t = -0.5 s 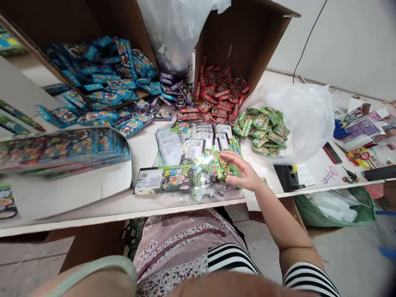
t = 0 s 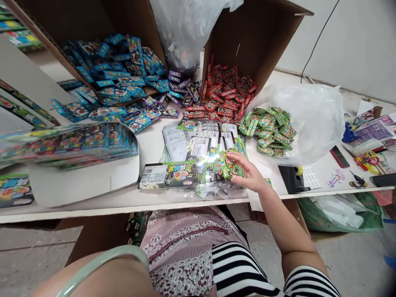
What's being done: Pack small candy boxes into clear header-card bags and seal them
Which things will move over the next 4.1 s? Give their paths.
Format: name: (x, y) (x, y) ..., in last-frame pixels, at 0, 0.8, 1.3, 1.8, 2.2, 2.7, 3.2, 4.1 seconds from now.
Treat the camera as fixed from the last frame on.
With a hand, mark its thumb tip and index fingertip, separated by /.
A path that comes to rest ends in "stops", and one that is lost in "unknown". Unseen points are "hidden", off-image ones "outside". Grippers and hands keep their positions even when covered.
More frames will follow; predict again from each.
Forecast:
clear bag with black and green printed header card: (181, 175) (184, 176) (183, 182) (182, 179) (183, 180) (185, 184) (179, 177) (180, 166)
small green candy box: (228, 167) (216, 178) (209, 181) (207, 173) (208, 185) (211, 175) hidden hidden
right hand: (229, 179)/(224, 156) (217, 190)/(209, 170) (210, 192)/(198, 173) (208, 184)/(200, 162) (212, 199)/(198, 181) (210, 190)/(201, 165) (196, 176)/(187, 165) (224, 110)/(224, 108)

